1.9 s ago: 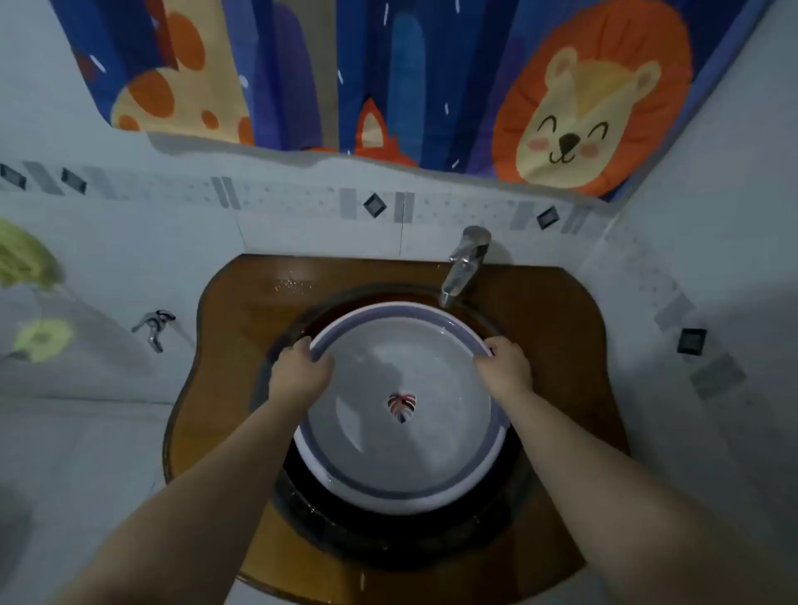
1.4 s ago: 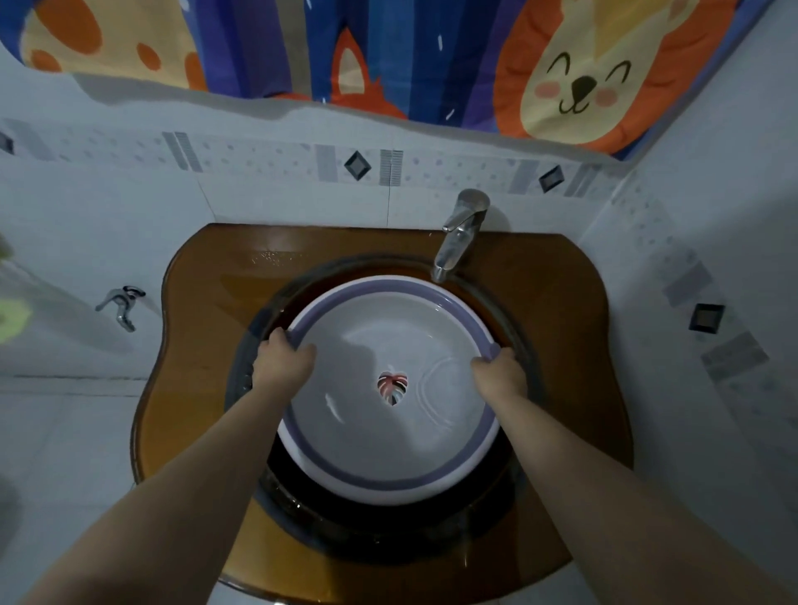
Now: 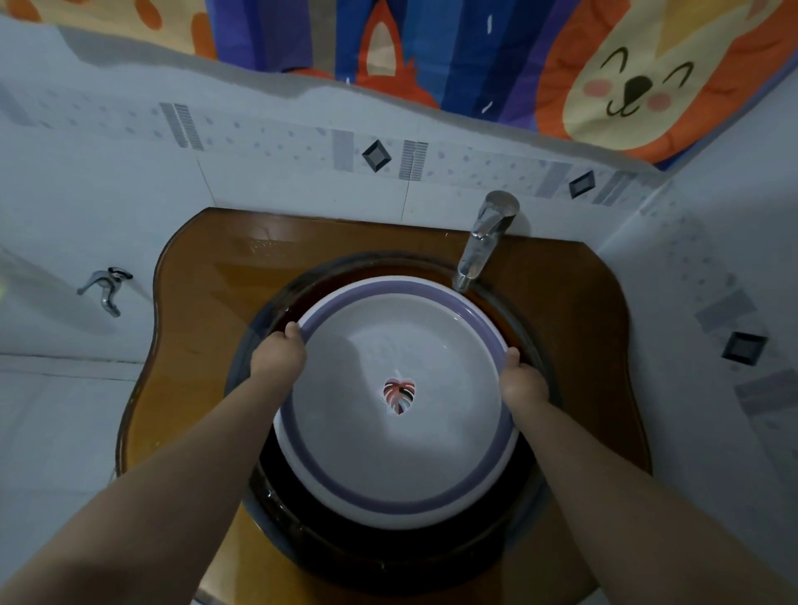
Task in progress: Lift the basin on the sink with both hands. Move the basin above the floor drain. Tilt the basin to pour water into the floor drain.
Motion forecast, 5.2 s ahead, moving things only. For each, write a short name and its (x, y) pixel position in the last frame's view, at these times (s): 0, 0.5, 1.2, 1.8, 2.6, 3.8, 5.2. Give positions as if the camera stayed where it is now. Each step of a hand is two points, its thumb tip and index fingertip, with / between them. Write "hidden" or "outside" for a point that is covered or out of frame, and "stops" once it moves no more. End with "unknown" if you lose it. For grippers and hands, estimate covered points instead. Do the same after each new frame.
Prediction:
white plastic basin with purple rim: (397, 400) (395, 409) (376, 428) (308, 435) outside outside (138, 500)
left hand: (291, 322)/(288, 352) (275, 325)/(283, 365) (208, 338)/(218, 372) (45, 383)/(72, 412) outside outside (33, 549)/(61, 551)
right hand: (513, 348)/(506, 379) (517, 341)/(510, 379) (511, 332)/(502, 365) (434, 281)/(430, 313) (132, 351)/(143, 403) (12, 426)/(41, 447) (159, 421)/(173, 436)

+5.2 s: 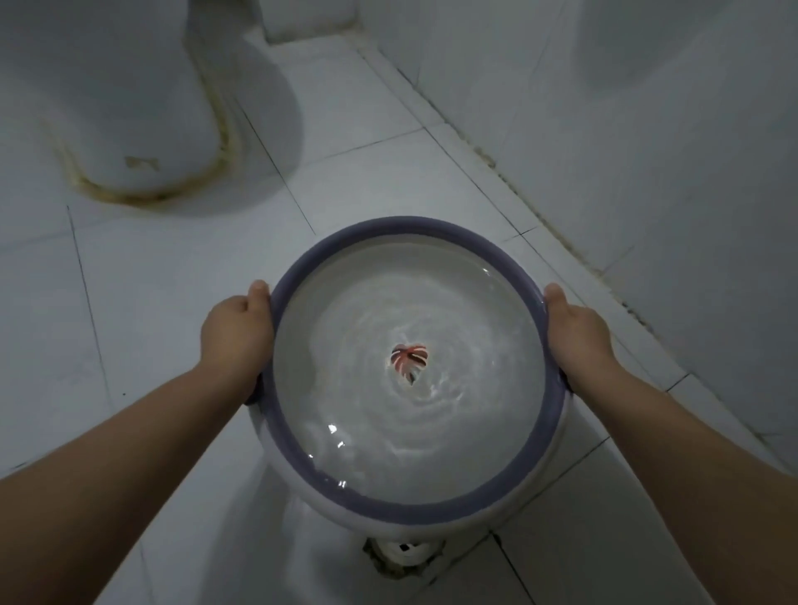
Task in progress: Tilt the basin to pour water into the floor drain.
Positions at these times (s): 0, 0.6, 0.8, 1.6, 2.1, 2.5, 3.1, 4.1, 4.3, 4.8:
white plastic basin with purple rim: (410, 375) (430, 368) (429, 372) (427, 373) (426, 375) stops
left hand: (250, 275)/(267, 325) (285, 265)/(295, 305) (284, 269)/(294, 307) (270, 286)/(291, 314) (266, 291)/(286, 320) (263, 295)/(286, 319) (262, 299)/(283, 325) (259, 301)/(282, 325) stops
right hand: (554, 283)/(539, 331) (580, 297)/(558, 344) (580, 300)/(557, 348) (576, 307)/(563, 347) (586, 303)/(562, 349) (589, 305)/(554, 340) (587, 305)/(560, 348) (581, 308)/(567, 358) stops

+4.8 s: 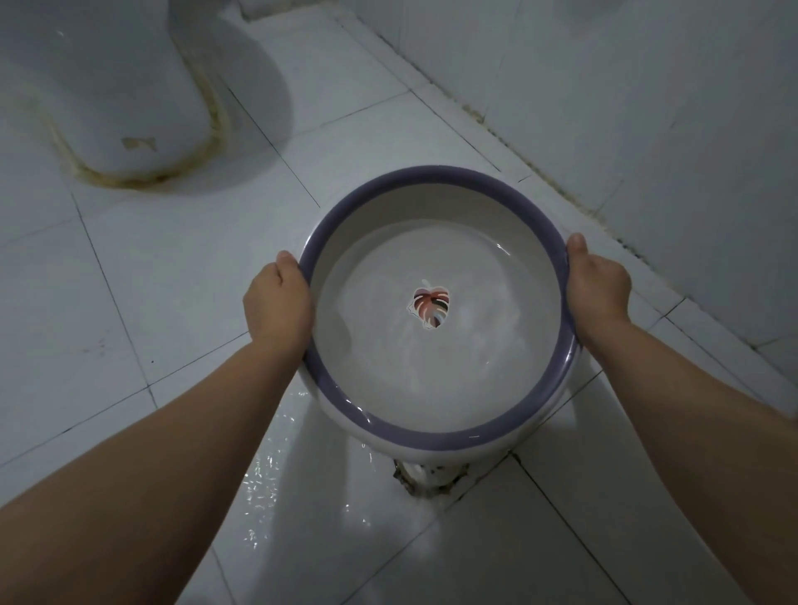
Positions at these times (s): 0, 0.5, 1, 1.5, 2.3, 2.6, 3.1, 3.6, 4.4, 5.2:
white plastic basin with purple rim: (438, 314) (437, 313) (437, 314) (437, 313) (440, 302) (439, 300) (435, 290) stops
left hand: (271, 253)/(296, 278) (272, 257)/(297, 279) (279, 256)/(289, 273) (278, 259)/(290, 273) (268, 248)/(300, 272) (268, 244)/(300, 269) (262, 232)/(295, 256) (265, 234)/(293, 259) (262, 242)/(294, 266) (260, 244)/(292, 272)
right hand: (575, 235)/(567, 283) (578, 234)/(564, 284) (581, 235)/(566, 285) (580, 238)/(565, 280) (587, 229)/(568, 275) stops

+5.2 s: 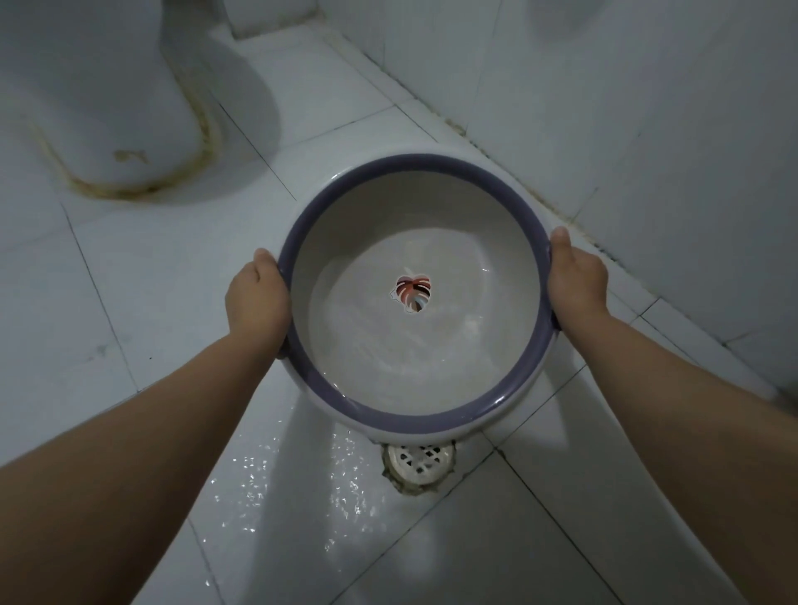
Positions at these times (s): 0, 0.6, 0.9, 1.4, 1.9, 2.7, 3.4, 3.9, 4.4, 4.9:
white plastic basin with purple rim: (418, 294) (417, 296) (419, 297) (420, 299) (420, 301) (421, 304) (420, 310) stops
left hand: (250, 249)/(281, 277) (249, 251)/(281, 279) (251, 253)/(281, 280) (251, 256)/(280, 282) (248, 257)/(279, 285) (248, 261)/(276, 288) (243, 269)/(275, 301) (241, 272)/(273, 304) (241, 275)/(272, 308) (240, 280)/(273, 311)
right hand: (560, 228)/(542, 272) (561, 230)/(543, 273) (563, 231)/(543, 273) (564, 232)/(544, 273) (565, 235)/(546, 281) (570, 239)/(549, 283) (574, 245)/(555, 294) (574, 246)/(553, 291) (575, 248)/(556, 297) (580, 254)/(557, 297)

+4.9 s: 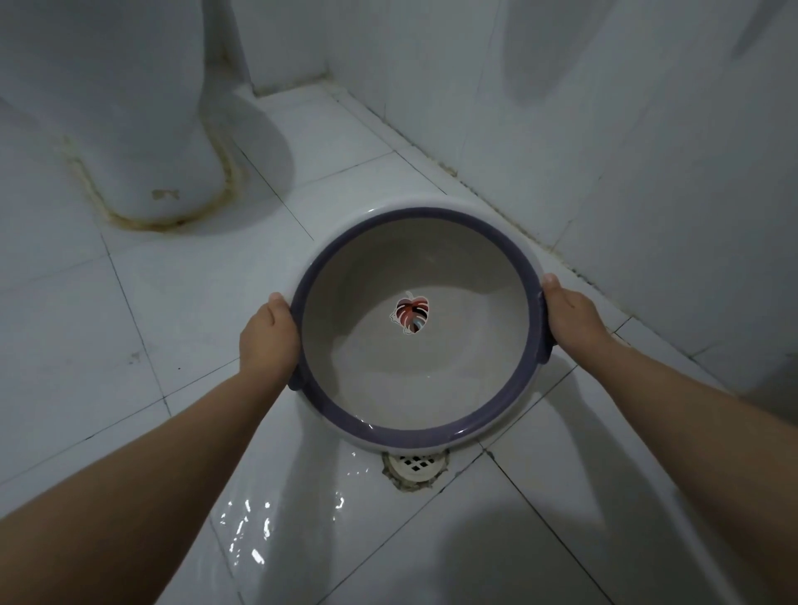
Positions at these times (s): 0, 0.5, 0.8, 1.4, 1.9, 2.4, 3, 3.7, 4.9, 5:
white plastic basin with purple rim: (418, 324) (419, 326) (420, 326) (417, 333) (419, 337) (421, 340) (423, 340) (422, 341) (418, 338) (417, 336)
left hand: (266, 293)/(290, 321) (265, 293)/(292, 324) (266, 292)/(294, 320) (266, 326)/(287, 332) (262, 335)/(284, 338) (273, 327)/(288, 336) (278, 334)/(286, 346) (273, 344)/(279, 362) (259, 350)/(247, 363) (257, 349)/(248, 362)
right hand: (548, 273)/(533, 310) (547, 274)/(531, 308) (550, 276)/(529, 307) (556, 288)/(524, 311) (557, 298)/(528, 317) (558, 298)/(527, 320) (564, 301)/(541, 327) (566, 316)/(556, 334) (571, 332)/(569, 347) (574, 331)/(572, 345)

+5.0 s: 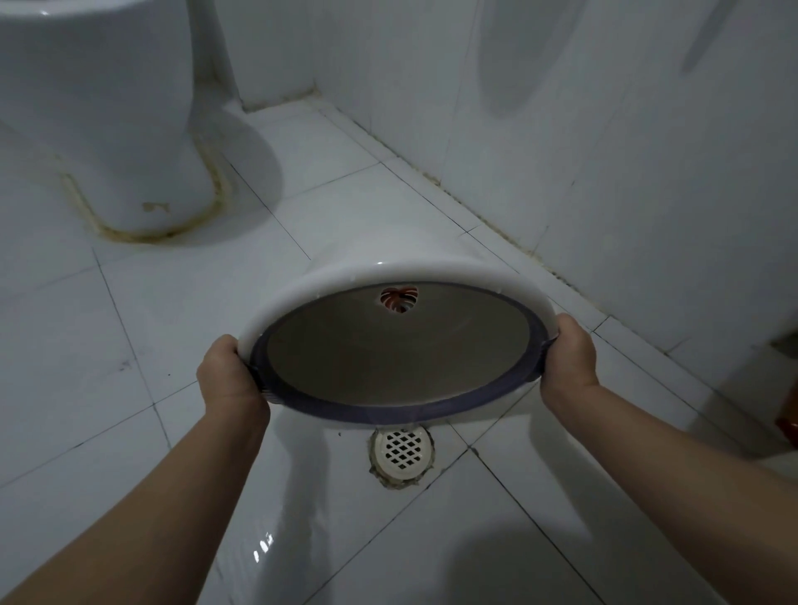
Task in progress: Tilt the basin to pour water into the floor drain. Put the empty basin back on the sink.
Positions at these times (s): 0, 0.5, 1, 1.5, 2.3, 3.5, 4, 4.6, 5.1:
white plastic basin with purple rim: (398, 334) (397, 328) (397, 327) (396, 312) (364, 300) hidden hidden hidden hidden
left hand: (244, 351)/(235, 362) (236, 349)/(237, 352) (237, 347)/(241, 351) (244, 293)/(262, 312) (240, 216)/(242, 253) unknown
right hand: (546, 327)/(543, 339) (548, 331)/(552, 345) (550, 333)/(547, 345) (534, 276)/(515, 287) (478, 227)/(477, 253) unknown

